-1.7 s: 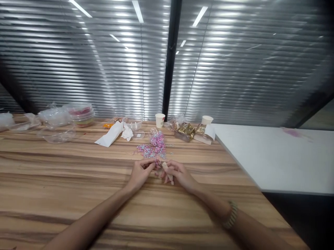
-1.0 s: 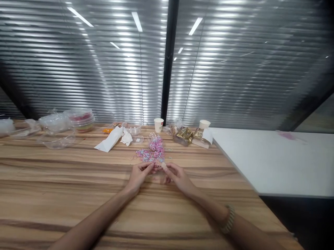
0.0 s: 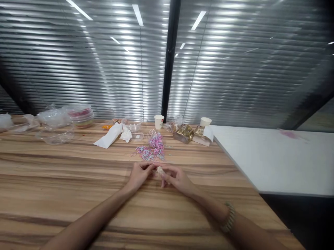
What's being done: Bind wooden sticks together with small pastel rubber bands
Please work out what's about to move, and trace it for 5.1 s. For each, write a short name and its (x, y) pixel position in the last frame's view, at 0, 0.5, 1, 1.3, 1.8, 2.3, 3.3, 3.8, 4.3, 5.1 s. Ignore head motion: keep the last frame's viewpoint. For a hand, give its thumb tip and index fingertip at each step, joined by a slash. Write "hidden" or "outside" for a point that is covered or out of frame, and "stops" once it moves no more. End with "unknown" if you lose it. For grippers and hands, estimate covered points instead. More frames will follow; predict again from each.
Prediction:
bundle of pale wooden sticks: (160, 171) (162, 165) (161, 166) (159, 172) (163, 167) (168, 160) (163, 166) (162, 167) (164, 166) (165, 165)
small pink rubber band: (156, 167) (157, 166) (158, 167) (159, 169) (160, 166) (165, 166) (162, 168) (160, 167) (161, 167) (162, 165)
left hand: (157, 164)/(159, 165) (158, 167)/(160, 164) (160, 174)/(161, 159) (162, 177)/(164, 165) (161, 172)/(163, 170) (163, 171)/(162, 180) (162, 168)/(160, 175) (159, 166)/(157, 171) (161, 168)/(160, 172) (160, 164)/(159, 170)
right hand: (160, 175)/(154, 171) (164, 168)/(158, 170) (164, 168)/(160, 174) (162, 173)/(159, 181) (165, 168)/(161, 172) (169, 164)/(167, 170) (167, 169)/(163, 171) (165, 170)/(163, 175) (165, 166)/(166, 175) (167, 165)/(164, 173)

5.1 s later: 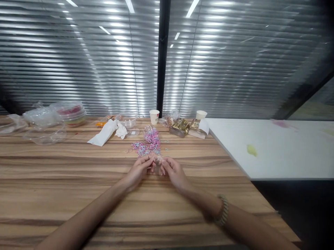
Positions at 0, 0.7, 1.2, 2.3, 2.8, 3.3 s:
left hand: (155, 160)/(154, 165) (156, 164)/(156, 167) (160, 166)/(160, 171) (157, 168)/(159, 166) (157, 162)/(155, 156) (157, 166)/(157, 159)
right hand: (162, 160)/(160, 167) (163, 159)/(162, 167) (164, 159)/(163, 167) (160, 168)/(158, 170) (165, 161)/(163, 166) (162, 164)/(157, 164)

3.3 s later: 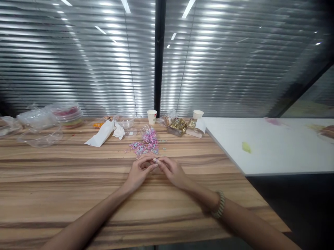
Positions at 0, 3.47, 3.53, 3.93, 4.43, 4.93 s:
bundle of yellow wooden sticks: (246, 147) (234, 139) (239, 135) (159, 148) (149, 165) (150, 164)
right hand: (160, 163)/(155, 163) (235, 145)/(234, 143) (238, 142)/(238, 140) (165, 153)/(166, 153) (154, 169)/(155, 167) (160, 165)/(155, 161)

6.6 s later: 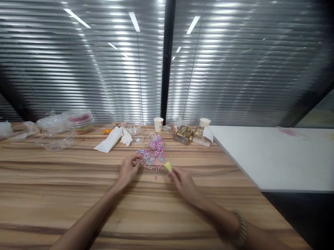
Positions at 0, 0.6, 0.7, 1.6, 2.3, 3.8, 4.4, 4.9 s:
bundle of yellow wooden sticks: (169, 167) (175, 162) (174, 166) (173, 176) (173, 176) (171, 176) (170, 178) (173, 176)
small pastel pink rubber band: hidden (146, 163) (154, 165) (163, 176) (163, 178) (164, 179) (163, 184) (164, 174)
left hand: (142, 161)/(142, 159) (148, 163)/(146, 165) (152, 165)/(150, 166) (162, 177)/(160, 178) (162, 179)/(161, 180) (163, 180)/(166, 170) (164, 186)/(166, 194) (162, 176)/(163, 185)
right hand: (171, 172)/(168, 174) (174, 166)/(172, 166) (169, 169)/(170, 169) (164, 178)/(163, 176) (166, 176)/(167, 180) (164, 176)/(164, 181) (165, 178)/(163, 180) (169, 176)/(166, 173)

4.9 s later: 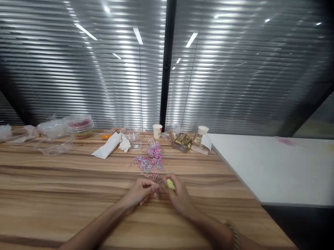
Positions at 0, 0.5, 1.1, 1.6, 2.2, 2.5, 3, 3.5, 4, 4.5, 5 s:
bundle of yellow wooden sticks: (171, 184) (166, 191) (168, 177) (162, 179) (159, 184) (160, 183) (165, 174) (161, 184) (164, 177) (158, 186) (159, 185)
small pastel pink rubber band: (161, 182) (159, 184) (157, 176) (156, 178) (158, 179) (158, 183) (163, 180) (158, 184) (161, 180) (157, 186) (159, 184)
left hand: (159, 184)/(159, 193) (161, 186)/(152, 182) (156, 177)/(138, 157) (157, 183)/(141, 156) (159, 186)/(148, 157) (161, 187)/(152, 163) (161, 185)/(158, 169) (156, 177)/(153, 168) (160, 180)/(154, 176) (158, 178)/(147, 178) (161, 184)/(155, 174)
right hand: (166, 184)/(163, 181) (166, 193)/(161, 186) (166, 180)/(166, 172) (163, 185)/(157, 177) (165, 189)/(158, 185) (166, 187)/(161, 185) (169, 179)/(168, 184) (169, 186)/(163, 182) (170, 182)/(166, 179) (167, 188)/(161, 183) (164, 189)/(162, 191)

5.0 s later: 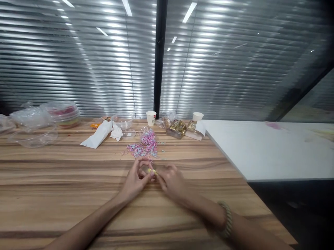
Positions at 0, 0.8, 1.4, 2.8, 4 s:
bundle of yellow wooden sticks: (152, 172) (162, 170) stops
left hand: (155, 172)/(148, 162) (154, 171)/(155, 169) (158, 176)/(161, 176) (154, 170)/(155, 172) (156, 179)/(152, 158)
right hand: (157, 175)/(156, 177) (156, 171)/(154, 167) (161, 161)/(158, 170) (156, 169)/(159, 172) (156, 171)/(157, 171)

